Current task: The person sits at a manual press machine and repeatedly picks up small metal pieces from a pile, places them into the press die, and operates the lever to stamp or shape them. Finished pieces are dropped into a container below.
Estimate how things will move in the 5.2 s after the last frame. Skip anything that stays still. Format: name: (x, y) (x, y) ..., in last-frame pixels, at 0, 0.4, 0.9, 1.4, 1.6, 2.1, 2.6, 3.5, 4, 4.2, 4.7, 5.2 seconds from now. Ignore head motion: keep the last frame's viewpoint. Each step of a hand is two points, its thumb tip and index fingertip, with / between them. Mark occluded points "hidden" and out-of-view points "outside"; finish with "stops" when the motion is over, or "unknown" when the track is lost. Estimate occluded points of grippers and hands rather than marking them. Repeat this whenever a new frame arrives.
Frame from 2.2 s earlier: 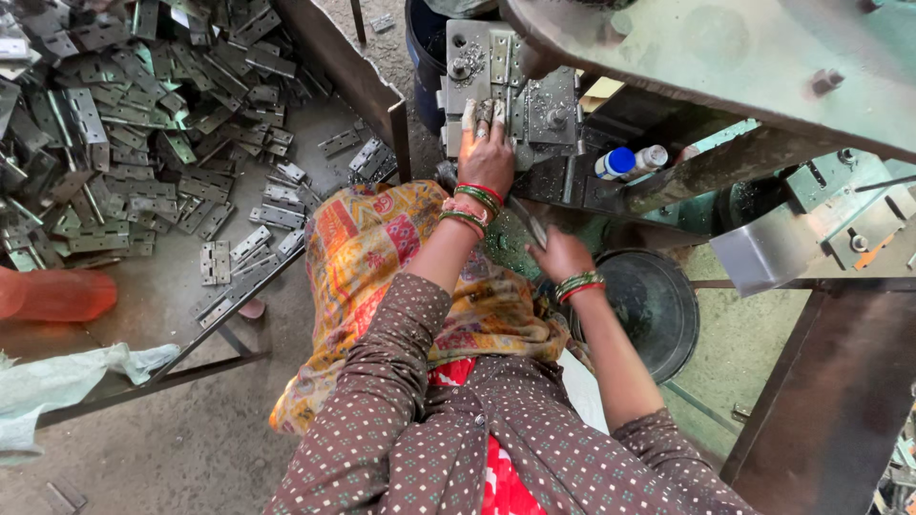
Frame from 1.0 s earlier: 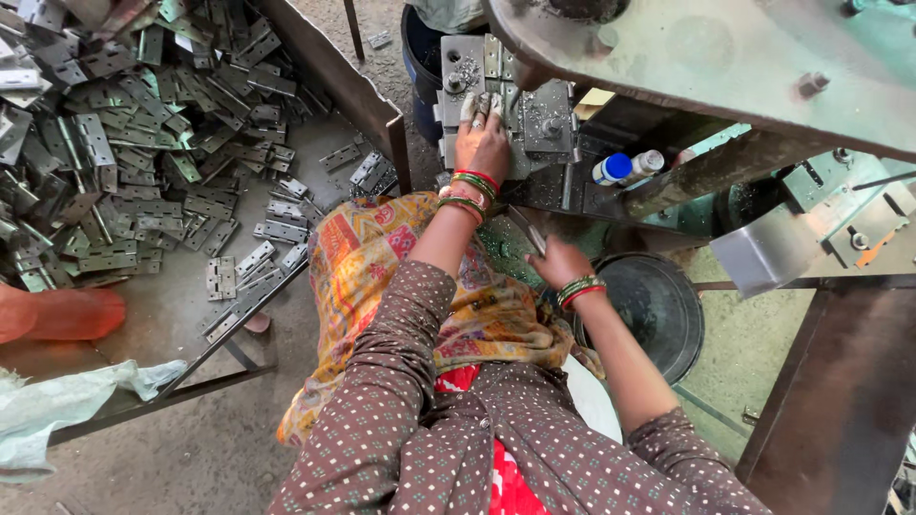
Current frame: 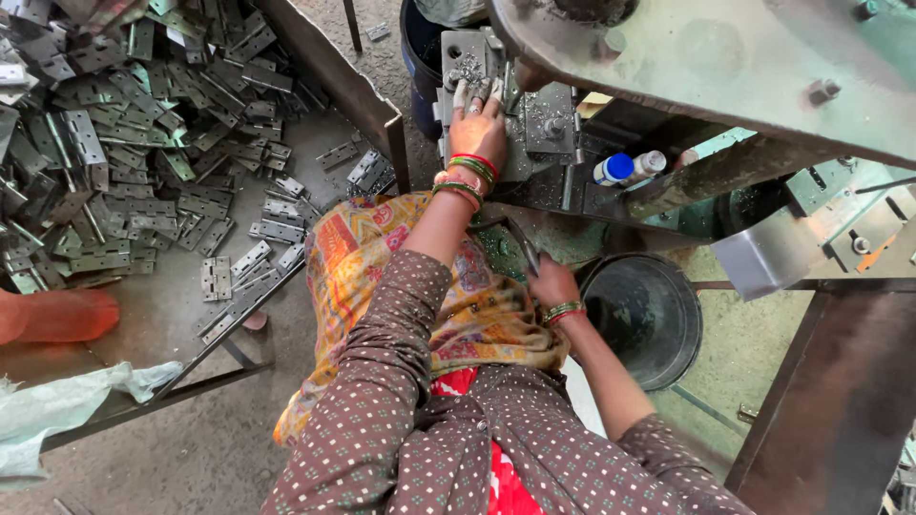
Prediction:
metal press lever: (527, 249) (528, 235) (520, 256) (539, 231) (543, 230) (541, 228) (539, 232) (536, 229) (527, 248) (535, 234) (529, 251) (525, 250)
steel hinge: (501, 86) (500, 86) (500, 87) (516, 153) (519, 161) (508, 121) (507, 135) (505, 122) (506, 118) (508, 118) (505, 106) (501, 82)
left hand: (498, 121)/(499, 114) (495, 130)/(496, 122) (493, 123)/(498, 117) (510, 194)/(502, 187) (508, 183)/(507, 167) (502, 145)/(508, 125) (509, 168)/(489, 136) (505, 152)/(501, 142) (507, 149)/(504, 144) (507, 149)/(503, 143) (506, 147)/(501, 136) (502, 132)/(497, 125)
right hand: (525, 265)/(541, 262) (526, 264)/(547, 261) (520, 271)/(534, 268) (558, 227)/(574, 215) (558, 226)/(574, 216) (557, 229)/(573, 219) (555, 230)/(568, 222) (553, 229)/(565, 224) (526, 266)/(543, 259) (529, 261)/(552, 252) (527, 268)/(541, 259) (525, 267)/(539, 263)

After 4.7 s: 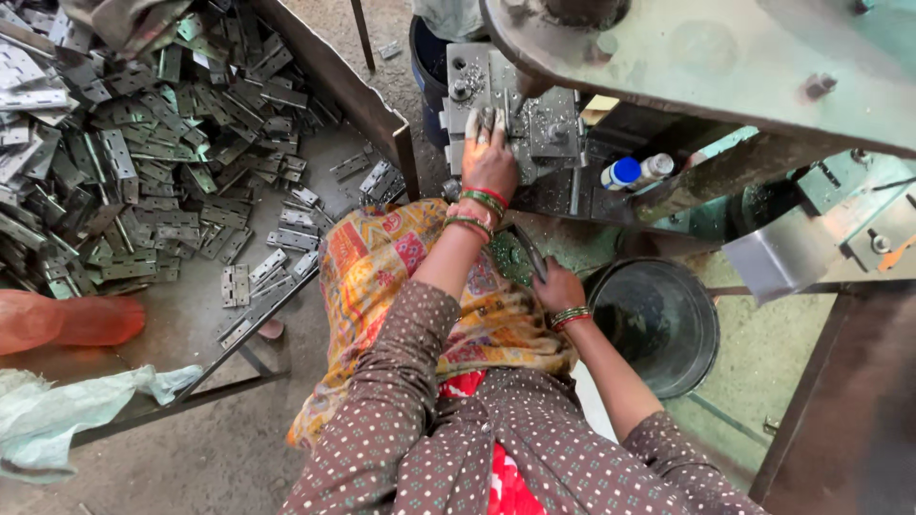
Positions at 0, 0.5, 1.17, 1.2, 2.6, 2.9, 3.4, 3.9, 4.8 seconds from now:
metal press lever: (534, 256) (530, 256) (532, 257) (532, 258) (543, 220) (549, 216) (544, 214) (543, 217) (535, 226)
steel hinge: (505, 114) (501, 91) stops
steel hinge: hidden hidden hidden hidden hidden hidden hidden (281, 235) (452, 174)
left hand: (506, 154)/(502, 143) (503, 140)/(498, 133) (504, 138)/(500, 137) (504, 138)/(500, 136) (280, 238)/(289, 230) (276, 241)/(281, 234) (273, 240)/(277, 233) (273, 240)/(273, 229) (431, 179)/(425, 159)
right hand: (533, 273)/(547, 264) (531, 272)/(544, 268) (531, 274)/(546, 270) (530, 275)/(545, 271) (552, 246)/(576, 238) (557, 242)/(582, 237) (554, 242)/(579, 235) (553, 244)/(577, 238) (539, 253)/(560, 245)

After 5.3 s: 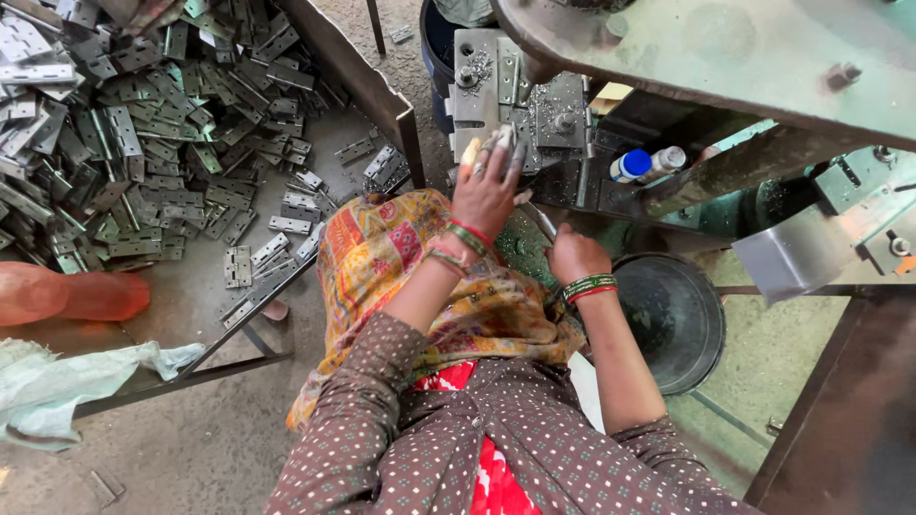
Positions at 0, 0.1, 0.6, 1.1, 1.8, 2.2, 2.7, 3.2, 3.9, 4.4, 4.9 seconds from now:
metal press lever: (542, 223) (546, 223) (545, 223) (553, 231) (546, 226) (546, 223) (536, 255) (545, 234) (543, 236) (548, 228) (538, 246)
steel hinge: (510, 140) (522, 132) (530, 142) (537, 202) (518, 133) (517, 121) (512, 122) (514, 101) (512, 94) (522, 75) (517, 77)
left hand: (511, 179)/(518, 141) (524, 188)/(529, 140) (530, 166)/(537, 147) (545, 221)/(554, 202) (518, 164)/(515, 152) (519, 148)/(514, 140) (516, 149)/(514, 140) (518, 128)/(514, 124) (511, 123)/(509, 112) (514, 108)/(512, 102) (513, 110)/(514, 106)
right hand: (545, 250)/(567, 243) (548, 250)/(569, 244) (547, 251)/(566, 247) (552, 237)/(557, 250) (544, 253)/(567, 245) (543, 248)/(565, 244) (536, 269)/(550, 267) (540, 255)/(563, 252) (538, 260)/(559, 255) (542, 257)/(565, 252) (538, 266)/(553, 259)

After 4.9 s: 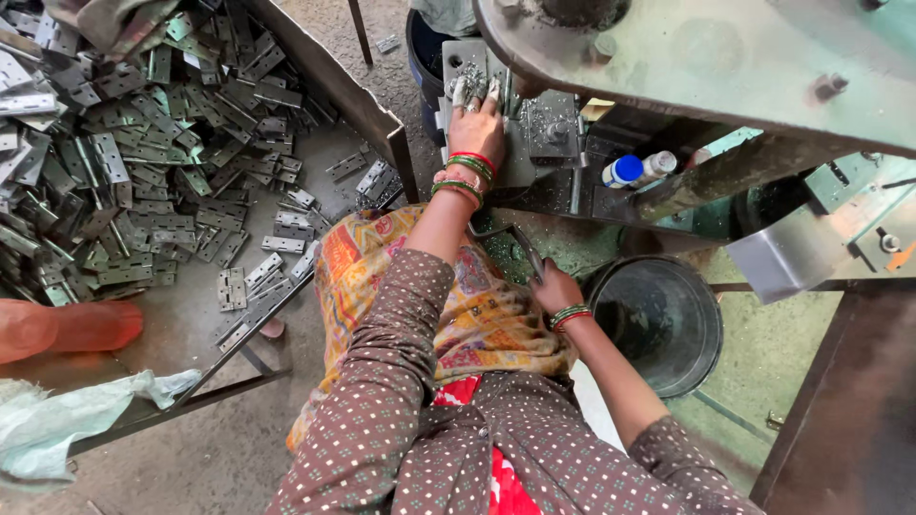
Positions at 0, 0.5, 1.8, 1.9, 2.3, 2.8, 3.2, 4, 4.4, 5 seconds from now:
metal press lever: (531, 255) (527, 260) (540, 240) (541, 246) (541, 239) (539, 238) (537, 239) (538, 238) (540, 239) (528, 251)
steel hinge: (499, 89) (502, 95) (502, 140) (500, 148) (512, 150) (506, 135) (507, 154) (509, 145) (508, 130) (501, 122)
left hand: (497, 121)/(498, 117) (493, 127)/(493, 127) (504, 161)/(502, 146) (510, 165)/(498, 146) (517, 192)/(501, 174) (509, 164)/(501, 146) (513, 187)/(505, 169) (506, 177)/(503, 167) (505, 160)/(501, 151) (501, 161)/(499, 155)
right hand: (532, 275)/(546, 266) (526, 276)/(540, 271) (556, 243)/(571, 230) (555, 242)/(569, 232) (555, 240)/(570, 230) (552, 243)/(564, 234) (554, 246)/(563, 236) (549, 248)/(563, 238) (535, 260)/(559, 261) (525, 275)/(543, 268)

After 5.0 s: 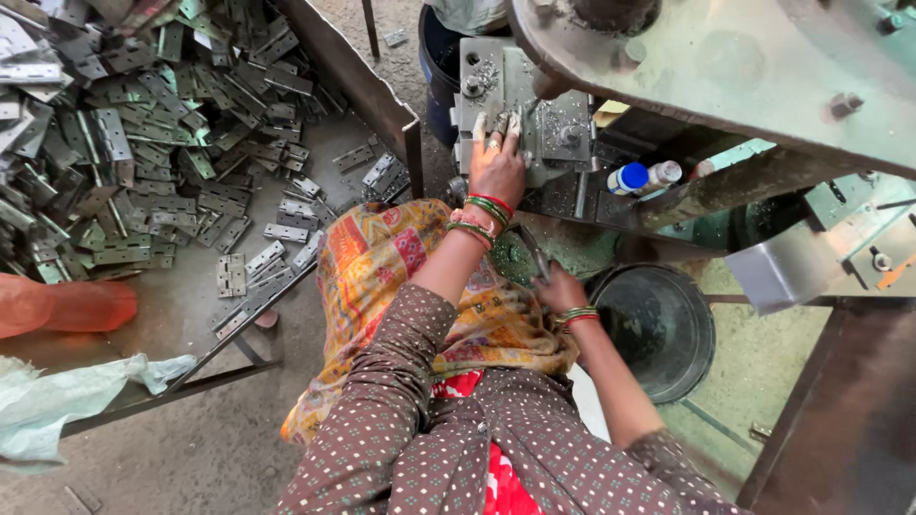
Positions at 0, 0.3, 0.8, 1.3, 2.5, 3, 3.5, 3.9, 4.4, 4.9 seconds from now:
metal press lever: (537, 253) (546, 252) (550, 246) (537, 258) (558, 222) (550, 219) (533, 220) (540, 222) (536, 225) (535, 231)
steel hinge: (520, 123) (527, 104) (527, 98) (516, 86) (507, 75) stops
steel hinge: hidden hidden hidden hidden (181, 228) (196, 245) (289, 213) (496, 129) (509, 137) (505, 123)
left hand: (518, 162)/(516, 156) (525, 132)/(522, 114) (516, 145)/(517, 138) (515, 146)/(514, 138) (194, 214)/(179, 208) (187, 248)/(164, 243) (295, 220)/(276, 195) (484, 148)/(481, 125) (504, 176)/(503, 159) (502, 154)/(502, 143)
right hand: (533, 277)/(550, 271) (545, 271)/(558, 269) (542, 271)/(565, 269) (541, 277)/(554, 265) (563, 250)/(592, 246) (553, 241)/(582, 238) (533, 244)/(559, 241) (537, 248)/(559, 243) (534, 255)/(556, 241) (532, 254)/(555, 247)

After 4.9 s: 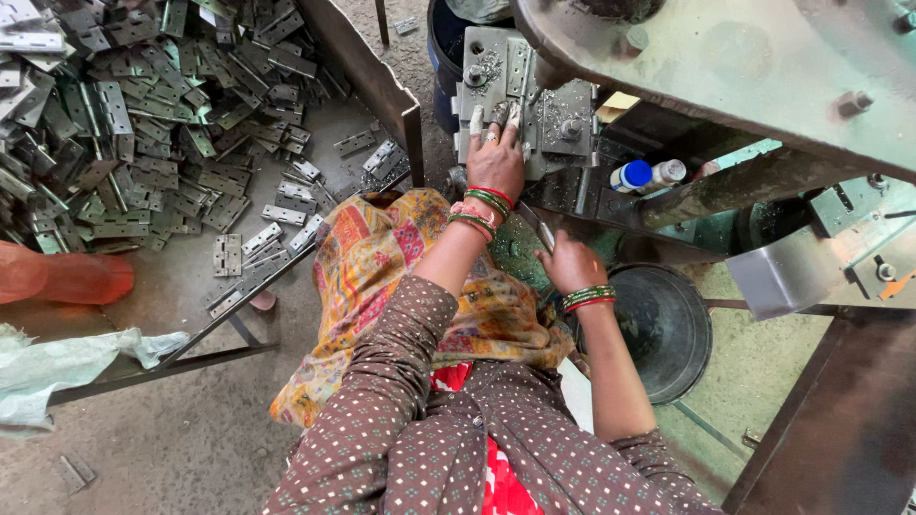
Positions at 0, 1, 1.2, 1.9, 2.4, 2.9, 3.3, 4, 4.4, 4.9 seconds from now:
metal press lever: (541, 230) (535, 242) (534, 244) (540, 236) (533, 249) (549, 230) (550, 229) (546, 227) (541, 228) (532, 247)
steel hinge: (517, 120) (518, 95) (515, 105) (524, 79) (525, 77) (530, 161) (532, 134) (515, 141) (516, 121) (518, 117)
left hand: (513, 152)/(512, 140) (510, 133)/(511, 130) (509, 137)/(512, 125) (516, 120)/(513, 118) (515, 123)/(516, 120) (519, 191)/(517, 178) (527, 154)/(524, 136) (514, 179)/(498, 148) (516, 152)/(514, 135) (515, 152)/(512, 143)
right hand: (537, 254)/(560, 248) (528, 266)/(542, 264) (529, 265)/(550, 259) (533, 259)/(556, 253) (529, 268)/(544, 263) (561, 227)/(575, 219) (563, 231)/(574, 225) (560, 231)/(570, 224) (556, 234)/(567, 228) (526, 266)/(546, 259)

